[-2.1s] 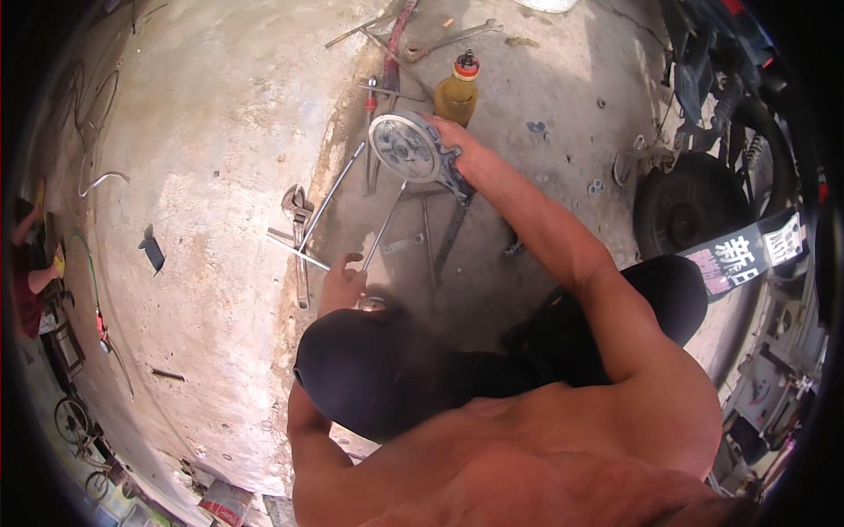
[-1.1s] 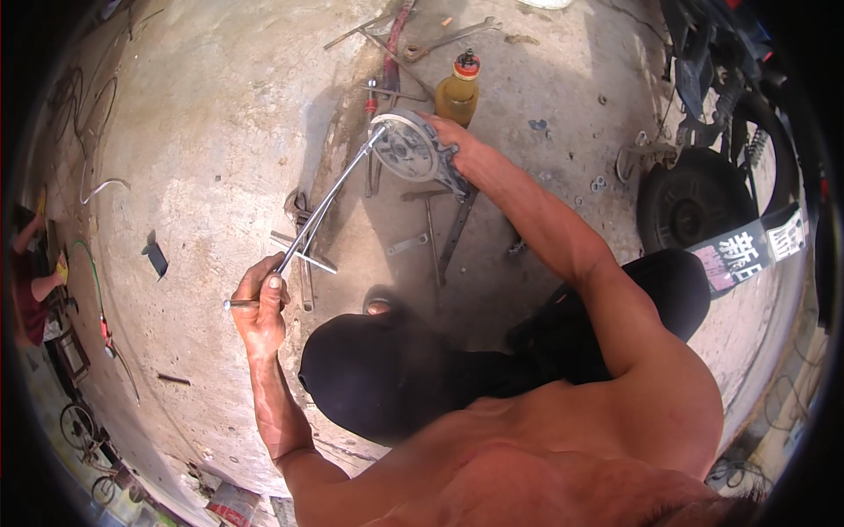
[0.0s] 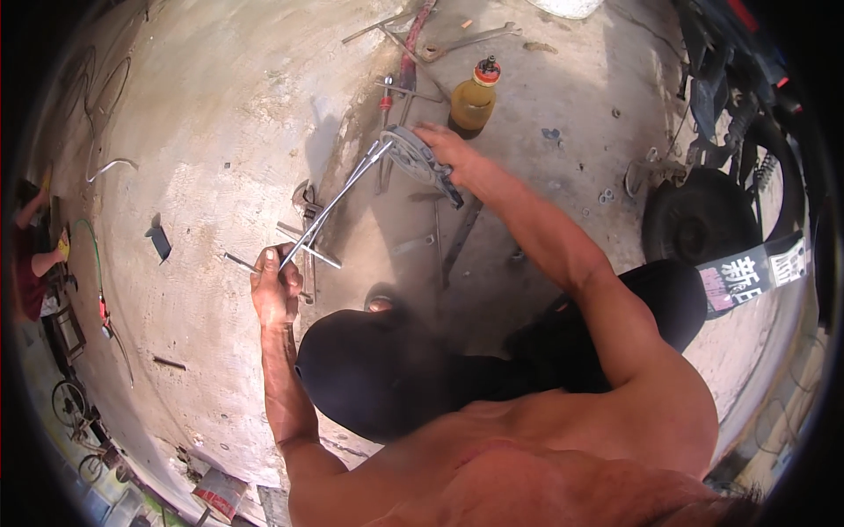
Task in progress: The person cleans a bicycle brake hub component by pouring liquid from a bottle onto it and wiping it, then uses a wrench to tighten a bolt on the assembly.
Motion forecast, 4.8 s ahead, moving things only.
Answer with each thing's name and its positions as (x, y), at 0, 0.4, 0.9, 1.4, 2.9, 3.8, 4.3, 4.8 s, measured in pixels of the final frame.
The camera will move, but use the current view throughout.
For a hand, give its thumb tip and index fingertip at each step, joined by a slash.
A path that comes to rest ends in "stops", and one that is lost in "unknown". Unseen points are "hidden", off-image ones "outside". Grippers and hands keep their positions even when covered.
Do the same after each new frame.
round metal drum brake plate: (411, 155) (364, 227) (366, 230) (371, 231) (380, 227) (373, 227) (373, 224) (375, 219)
chrome T-handle socket wrench: (324, 213) (319, 284) (324, 287) (325, 285) (334, 280) stops
rusty adjustable wrench: (309, 237) (309, 237) (308, 240) (314, 236) (455, 223) (449, 232) (395, 208) (394, 200)
left hand: (270, 250)/(289, 248) (280, 322)/(298, 320) (285, 326)/(303, 321) (284, 323)/(302, 319) (286, 314)/(303, 313) stops
right hand: (409, 127)/(398, 132) (358, 212)/(359, 213) (316, 198)/(307, 190) (312, 202)/(307, 202) (400, 210)/(411, 218) (398, 229)/(408, 226) (400, 221)/(409, 216) (400, 216)/(406, 206)

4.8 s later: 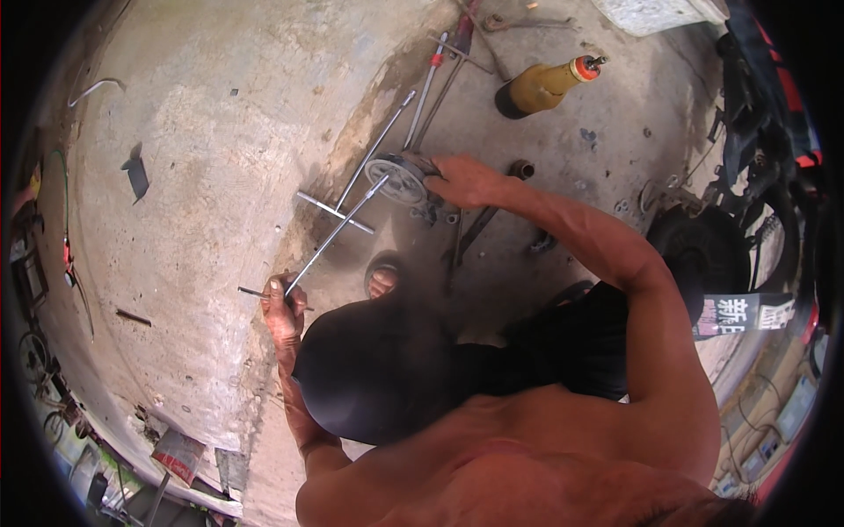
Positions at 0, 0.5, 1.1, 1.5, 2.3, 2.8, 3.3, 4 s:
round metal drum brake plate: (398, 182) (397, 180) (390, 178) (388, 183) (381, 180) stops
chrome T-handle socket wrench: (332, 237) (331, 233) (324, 223) (327, 249) (315, 243) (313, 241) (328, 240) (313, 247)
rusty adjustable wrench: (425, 165) (422, 162) (411, 166) (407, 174) hidden hidden hidden hidden
left hand: (271, 280)/(290, 276) (271, 282)/(287, 276) (265, 274)/(279, 264) (264, 287)/(296, 286) (250, 302)/(266, 297) (281, 306)/(259, 293) (271, 297)/(300, 306) (260, 320)/(252, 305)
right hand: (429, 184)/(434, 174) (422, 193)/(431, 172) (409, 190)/(420, 173) (415, 198)/(426, 178) (416, 194)/(416, 182) (415, 190)/(416, 178) (411, 202)/(412, 190) (412, 199)/(413, 184)

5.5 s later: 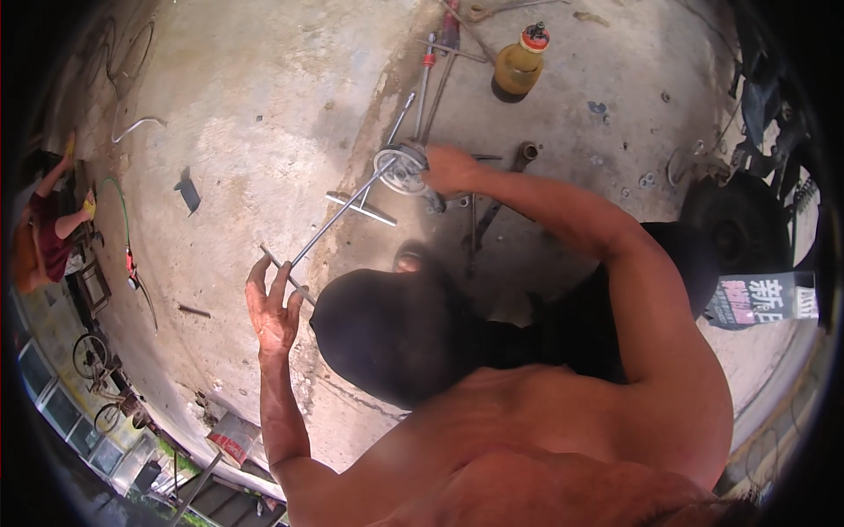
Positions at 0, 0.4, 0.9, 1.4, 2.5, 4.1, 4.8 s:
chrome T-handle socket wrench: (335, 217) (344, 236) (334, 229) (330, 226) (335, 228) stops
left hand: (300, 289)/(286, 264) (300, 289)/(300, 277) (267, 271)/(296, 279) (281, 289)/(273, 272) (298, 301)/(289, 283) (299, 290)/(287, 277) (295, 302)/(289, 276)

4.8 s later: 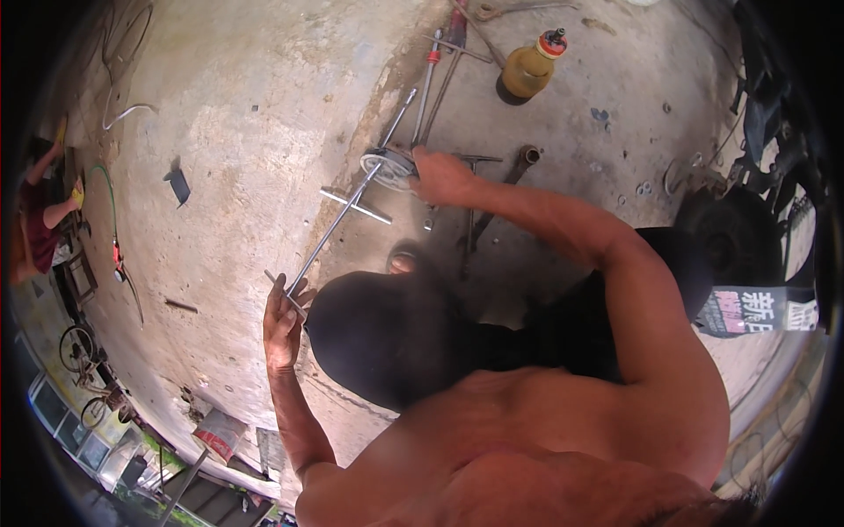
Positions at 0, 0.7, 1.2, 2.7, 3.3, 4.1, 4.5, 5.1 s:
round metal drum brake plate: (389, 169) (389, 169) (397, 176) (398, 192) (408, 191) (436, 164) (499, 145) (622, 129)
chrome T-handle socket wrench: (330, 231) (323, 250) (337, 273) (337, 273) (337, 273) (337, 273) hidden hidden
rusty adjustable wrench: (406, 158) (405, 157) (402, 168) (414, 166) (489, 174) (529, 181) (556, 185) (556, 185)
left hand: (288, 302)/(282, 274) (280, 292)/(288, 299) (384, 177)/(377, 174) (392, 184)/(380, 181) (403, 186)/(389, 185) (392, 136)/(410, 138) (456, 110)/(441, 93) (537, 110)/(532, 60)
right hand: (412, 181)/(425, 162) (412, 179)/(424, 161) (415, 192)/(423, 171) (426, 183)/(436, 159) (447, 152)/(459, 126) (458, 157)/(463, 148) (525, 168)/(519, 169) (633, 162)/(638, 178)

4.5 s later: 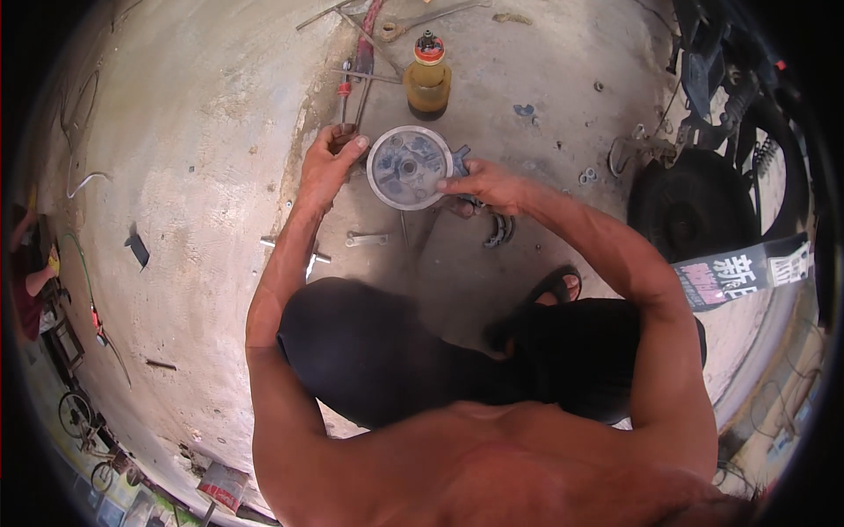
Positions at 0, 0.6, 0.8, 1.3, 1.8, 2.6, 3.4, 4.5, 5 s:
round metal drum brake plate: (410, 167) (538, 119) (549, 103) (538, 105) (534, 102) (532, 97) (546, 69) (516, 151) (512, 160)
oil bottle with red cap: (427, 82) (434, 84) (426, 128) (411, 134) (410, 139) (404, 119) (414, 108) (384, 162) (391, 168)
left hand: (363, 140)/(351, 126) (443, 122)/(430, 71) (418, 163)/(412, 112) (393, 166)/(381, 127) (394, 169)/(381, 130) (366, 153)/(375, 106) (386, 148)/(374, 101) (353, 192)/(351, 154) (358, 197)/(359, 160)
right hand: (439, 185)/(438, 186) (557, 151)/(568, 167) (565, 135)/(571, 143) (559, 137)/(568, 142) (557, 136)/(568, 135) (559, 132)/(573, 133) (562, 111)/(563, 127) (551, 153)/(541, 166) (542, 157)/(536, 171)

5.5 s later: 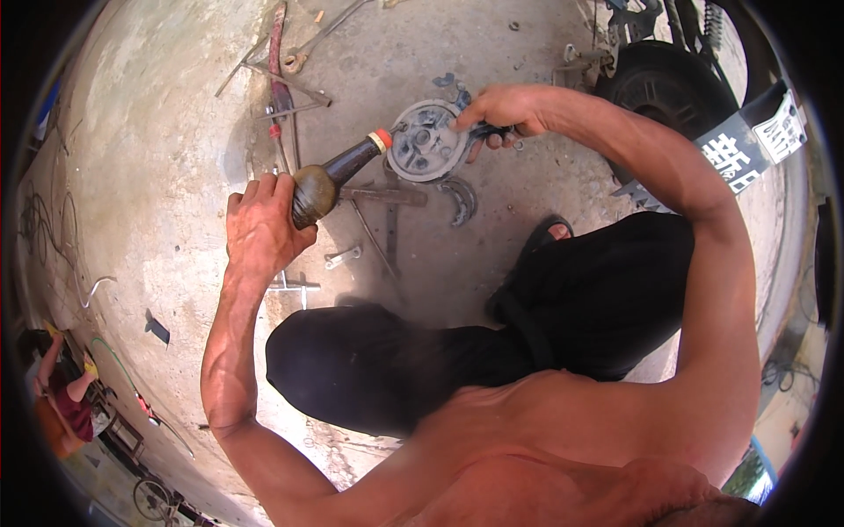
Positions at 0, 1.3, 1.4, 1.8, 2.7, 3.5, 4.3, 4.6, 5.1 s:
round metal drum brake plate: (427, 140) (398, 78) (393, 71) (397, 87) (397, 82) (415, 86) (379, 165) (313, 212) (250, 235)
oil bottle with red cap: (316, 191) (296, 189) (292, 188) (292, 187) (288, 192) (284, 160) (317, 107) stops
left hand: (301, 227)/(290, 191) (303, 226)/(273, 199) (302, 226)/(272, 197) (306, 226)/(278, 190) (296, 234)/(266, 200) (314, 182)/(280, 149) (258, 225)/(255, 217) (253, 269)/(259, 258) (251, 267)/(255, 262)
right hand: (454, 124)/(459, 140) (437, 93)/(448, 88) (434, 86)/(442, 82) (432, 89)/(440, 90) (433, 86)/(443, 85) (445, 85)/(457, 90) (400, 151)/(419, 147) (329, 199)/(350, 190) (266, 223)/(283, 200)

